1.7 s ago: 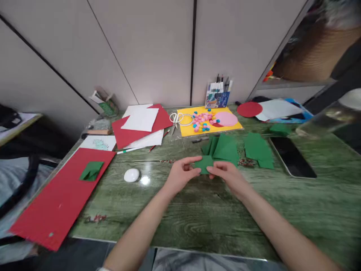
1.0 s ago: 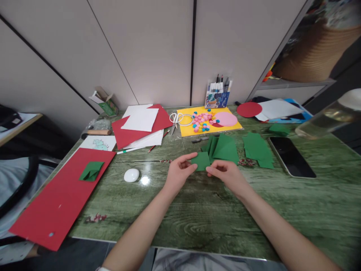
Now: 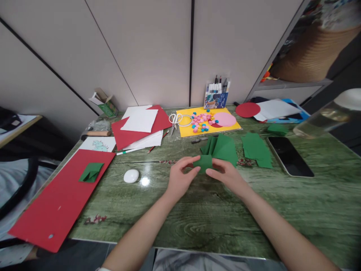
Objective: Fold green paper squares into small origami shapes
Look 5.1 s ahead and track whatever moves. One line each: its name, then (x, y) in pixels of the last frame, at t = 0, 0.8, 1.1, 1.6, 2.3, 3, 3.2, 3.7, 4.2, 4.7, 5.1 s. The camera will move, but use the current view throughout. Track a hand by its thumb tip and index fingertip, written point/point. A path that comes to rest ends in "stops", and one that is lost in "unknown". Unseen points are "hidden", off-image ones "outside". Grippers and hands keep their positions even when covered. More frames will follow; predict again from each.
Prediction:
green origami paper: (204, 163) (208, 171) (208, 171) (207, 169) (203, 165) (202, 164) (203, 164) (200, 163) (204, 166) stops
left hand: (199, 168)/(201, 158) (203, 171)/(200, 172) (200, 167)/(199, 167) (198, 165)/(197, 167) (197, 165)/(196, 168) (194, 162)/(194, 165) (190, 158)/(191, 161) (197, 163)/(194, 167) (202, 169)/(199, 172) (192, 160)/(192, 164) (195, 161)/(195, 167)
right hand: (205, 171)/(206, 172) (202, 173)/(207, 177) (203, 172)/(209, 177) (203, 172)/(204, 173) (208, 168)/(216, 172) (209, 166)/(211, 170) (211, 165)/(212, 170) (208, 165)/(208, 172) (203, 171)/(209, 177) (209, 168)/(214, 172) (209, 168)/(215, 172)

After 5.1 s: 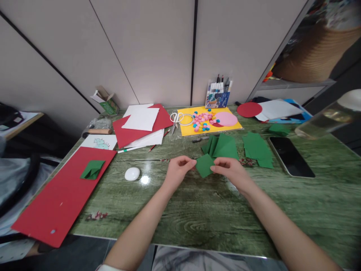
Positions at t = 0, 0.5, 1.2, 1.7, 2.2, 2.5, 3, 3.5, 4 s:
green origami paper: (205, 166) (211, 175) (201, 162) (203, 164) (205, 167) (206, 168) (205, 171) (208, 173) (208, 172)
left hand: (196, 160)/(196, 166) (203, 168)/(203, 173) (191, 157)/(191, 161) (195, 160)/(193, 164) (197, 161)/(195, 166) (198, 162)/(196, 167) (200, 163)/(200, 166) (205, 171)/(208, 165) (206, 172)/(206, 162)
right hand: (210, 167)/(216, 171) (204, 171)/(206, 174) (211, 166)/(213, 169) (212, 167)/(211, 167) (212, 169)/(211, 170) (212, 167)/(210, 164) (216, 175)/(206, 174) (207, 167)/(211, 168) (208, 165)/(210, 162)

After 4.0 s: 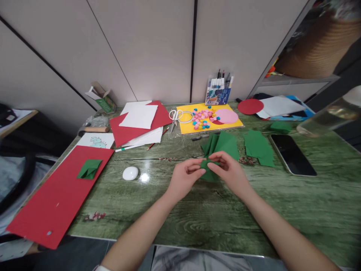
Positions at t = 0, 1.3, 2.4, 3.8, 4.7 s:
left hand: (207, 172)/(206, 161) (206, 172)/(208, 162) (203, 168)/(202, 155) (202, 167)/(203, 157) (204, 172)/(208, 165)
right hand: (208, 164)/(210, 161) (209, 165)/(217, 171) (213, 161)/(218, 169) (208, 166)/(210, 169) (209, 161)/(215, 169)

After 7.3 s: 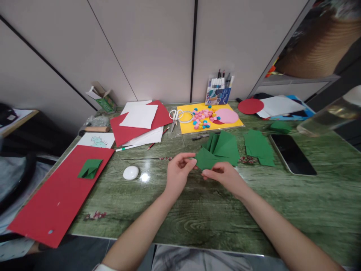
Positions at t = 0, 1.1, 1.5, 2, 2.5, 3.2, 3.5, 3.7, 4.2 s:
green origami paper: (205, 159) (211, 164) (211, 165) (212, 165) (212, 165) (212, 170) (215, 173) (214, 172) (209, 162)
left hand: (196, 161)/(196, 156) (200, 166)/(204, 160) (202, 165)/(202, 161) (201, 166)/(203, 162) (201, 166)/(203, 161) (202, 167)/(206, 164) (204, 169)/(209, 165) (204, 168)/(207, 165) (199, 162)/(201, 159)
right hand: (203, 172)/(205, 179) (209, 165)/(205, 163) (208, 166)/(206, 167) (207, 165)/(205, 165) (207, 165)/(204, 164) (210, 164)/(218, 170) (213, 160)/(219, 169) (215, 157)/(215, 166) (205, 165)/(205, 170)

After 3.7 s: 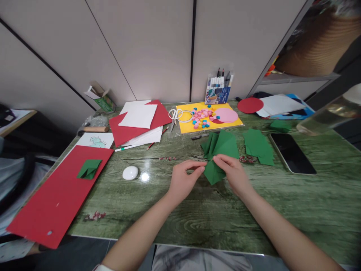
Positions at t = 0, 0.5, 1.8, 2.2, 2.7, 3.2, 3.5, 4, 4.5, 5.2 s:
green origami paper: (214, 172) (209, 162) (204, 158) (203, 157) (208, 164) (209, 162) (209, 163) (207, 160) (205, 159) (204, 160)
left hand: (203, 167)/(207, 164) (199, 162)/(201, 158) (193, 159)/(194, 155) (193, 159)/(193, 155) (206, 171)/(209, 166) (203, 168)/(205, 161) (204, 168)/(204, 158) (202, 166)/(202, 155) (199, 164)/(198, 153) (197, 161)/(195, 156)
right hand: (214, 157)/(215, 165) (205, 165)/(204, 169) (203, 170)/(204, 177) (204, 169)/(204, 173) (209, 162)/(207, 162) (207, 164)/(205, 165) (208, 165)/(206, 164) (211, 164)/(218, 169) (212, 163)/(214, 166) (211, 163)/(214, 168)

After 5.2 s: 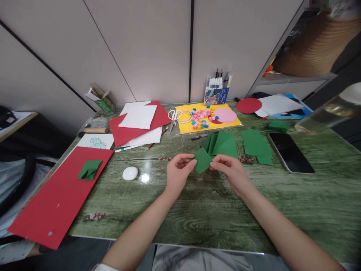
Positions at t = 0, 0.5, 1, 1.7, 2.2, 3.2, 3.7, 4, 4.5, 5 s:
green origami paper: (202, 160) (200, 159) (201, 159) (204, 159) (204, 159) (205, 159) (205, 158) (203, 161) (205, 167) (203, 165)
left hand: (196, 161)/(194, 156) (200, 163)/(196, 160) (201, 165)/(197, 161) (195, 159)/(200, 166) (198, 161)/(198, 167) (194, 158)/(197, 164) (196, 160)/(197, 164) (201, 164)/(200, 166) (204, 170)/(204, 172) (205, 170)/(206, 169)
right hand: (210, 163)/(212, 167) (204, 168)/(206, 172) (204, 167)/(205, 171) (207, 164)/(213, 171) (207, 164)/(213, 171) (209, 163)/(214, 170) (210, 162)/(218, 170) (207, 165)/(214, 172) (206, 167)/(208, 169) (206, 165)/(211, 169)

